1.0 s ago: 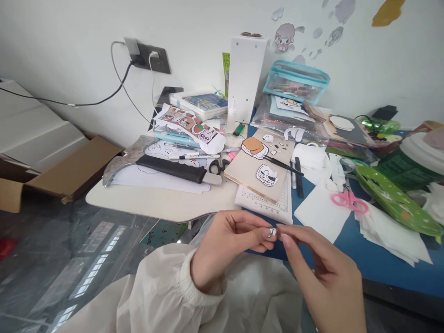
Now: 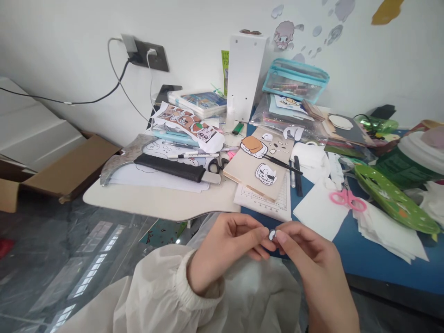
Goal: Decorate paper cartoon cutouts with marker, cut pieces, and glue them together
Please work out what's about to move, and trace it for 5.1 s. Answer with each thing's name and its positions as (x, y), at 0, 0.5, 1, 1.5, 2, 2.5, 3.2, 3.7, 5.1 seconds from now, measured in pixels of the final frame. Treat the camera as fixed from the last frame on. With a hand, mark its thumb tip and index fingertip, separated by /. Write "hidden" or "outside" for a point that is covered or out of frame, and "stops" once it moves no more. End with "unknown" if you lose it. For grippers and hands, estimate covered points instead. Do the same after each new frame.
tiny white paper cutout: (272, 235) (275, 243) (282, 252) (283, 256) (290, 265) (288, 261) (287, 263) (290, 267) (259, 220)
pink-handled scissors: (345, 198) (345, 198) (345, 198) (345, 198) (345, 198) (345, 198) (345, 198) (345, 198) (313, 240)
left hand: (277, 229)/(272, 242) (282, 239)/(274, 253) (289, 253)/(280, 268) (293, 258)/(286, 274) (300, 265)/(295, 285) (293, 264)/(289, 279) (307, 265)/(284, 269) (309, 273)/(284, 278) (266, 219)/(256, 234)
right hand: (275, 231)/(275, 243) (280, 245)/(275, 233) (285, 257)/(281, 254) (284, 259)/(280, 256) (291, 265)/(289, 265) (294, 265)/(294, 262) (291, 261)/(288, 257) (299, 263)/(290, 260) (295, 250)/(292, 238)

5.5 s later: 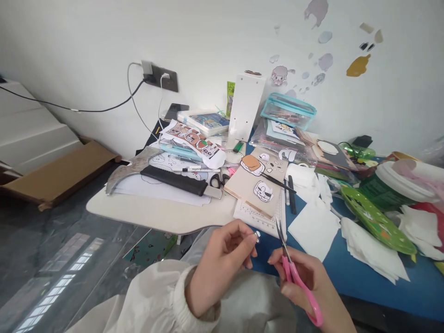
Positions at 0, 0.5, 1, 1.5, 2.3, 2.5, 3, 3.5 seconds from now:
tiny white paper cutout: (257, 234) (265, 247) (269, 256) (273, 257) (276, 252) (276, 252) (278, 264) (278, 265)
pink-handled scissors: (289, 267) (284, 251) (287, 253) (290, 255) (296, 297) stops
left hand: (262, 233)/(254, 248) (268, 247)/(261, 261) (272, 253)/(269, 267) (276, 255)/(271, 268) (281, 251)/(270, 266) (279, 253)/(270, 266) (282, 258)/(271, 275) (280, 259)/(271, 277)
right hand: (277, 284)/(270, 267) (268, 247)/(266, 258) (268, 250)/(271, 263) (272, 251)/(275, 265) outside/(282, 300) (290, 331)/(278, 296) unknown

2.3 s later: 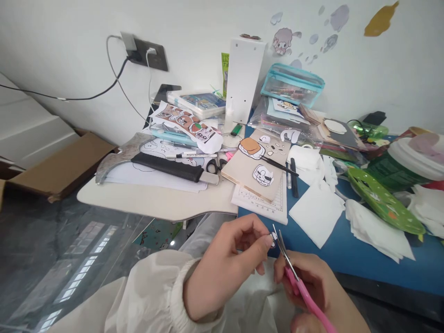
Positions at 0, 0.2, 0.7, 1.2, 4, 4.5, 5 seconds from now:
tiny white paper cutout: (274, 237) (274, 237) (275, 249) (276, 251) (272, 249) stops
left hand: (279, 236)/(267, 251) (277, 238)/(267, 251) (280, 244)/(268, 261) (278, 244)/(268, 262) (275, 244)/(265, 260) (273, 243)/(264, 259) (272, 245)/(263, 258)

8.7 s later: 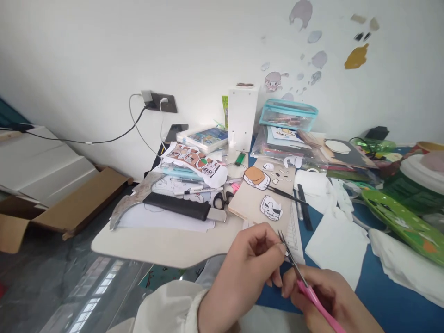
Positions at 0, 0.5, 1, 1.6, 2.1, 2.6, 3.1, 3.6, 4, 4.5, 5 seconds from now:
tiny white paper cutout: (286, 251) (295, 199) (292, 197) (289, 224) (295, 256) (298, 281) (297, 287) (294, 287) (293, 284) (294, 284) (294, 289)
pink-handled scissors: (304, 288) (308, 228) (347, 225) (358, 230) (365, 238) stops
left hand: (287, 248)/(281, 259) (297, 196)/(289, 205) (294, 192)/(289, 207) (290, 219)/(288, 236) (298, 258)/(302, 271) (295, 269)/(311, 299) (298, 282)/(313, 289) (297, 281)/(308, 285) (294, 278)/(305, 301) (300, 282)/(304, 300) (299, 286)/(303, 297)
right hand: (283, 306)/(295, 310) (293, 244)/(297, 241) (328, 226)/(333, 224) (365, 236)/(364, 230) (309, 276)/(302, 266) (307, 290)/(303, 291) (304, 291)/(300, 288) (305, 286)/(299, 297) (300, 286)/(296, 289) (304, 286)/(299, 294) (305, 289)/(301, 303)

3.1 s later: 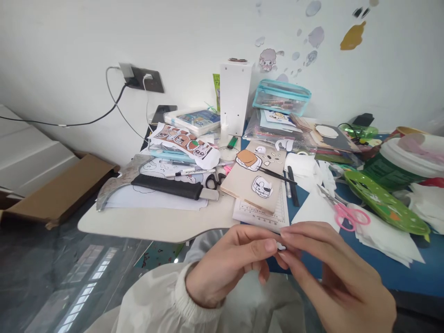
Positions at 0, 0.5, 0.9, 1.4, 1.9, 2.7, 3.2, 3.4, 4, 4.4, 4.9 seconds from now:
tiny white paper cutout: (281, 247) (278, 248) (278, 246) (279, 246) (278, 251) (260, 230) (255, 225) (257, 224) (265, 222) hidden hidden
strip of clear tape: hidden hidden hidden hidden hidden hidden hidden (268, 225) (260, 222) (263, 196) (260, 212)
left hand: (282, 242)/(295, 247) (281, 241)/(290, 246) (279, 239)/(287, 260) (284, 243)/(286, 259) (283, 247)/(286, 257) (260, 219)/(266, 232) (253, 217)/(258, 229) (256, 217)/(261, 224) (255, 213)/(264, 217) (254, 179)/(259, 173) (252, 205)/(258, 199)
right hand: (287, 251)/(283, 247) (288, 247)/(282, 255) (284, 248)/(280, 250) (287, 247)/(283, 253) (288, 251)/(284, 262) (275, 180)/(273, 184) (289, 185)/(285, 184) (276, 228)/(274, 222) (274, 230)/(268, 228) (272, 206)/(269, 204) (272, 218)/(268, 216)

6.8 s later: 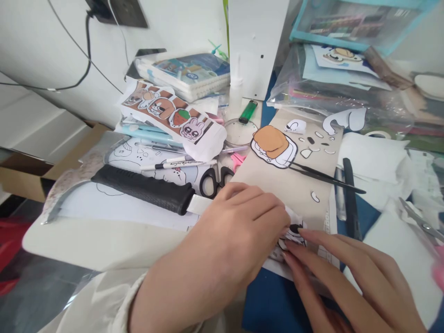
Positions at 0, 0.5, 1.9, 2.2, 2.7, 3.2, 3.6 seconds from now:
tiny white paper cutout: (284, 244) (284, 243) hidden (291, 261) (290, 308) outside hidden
black-and-white cartoon cutout: (292, 228) (288, 222) (286, 220) (294, 238) (296, 286) outside outside
strip of clear tape: (277, 253) (278, 250) (287, 249) (291, 265) (324, 331) outside outside
left hand: (280, 235)/(279, 241) (274, 235)/(284, 238) (283, 238)/(282, 258) (276, 255)/(280, 266) (275, 302)/(277, 308) outside outside

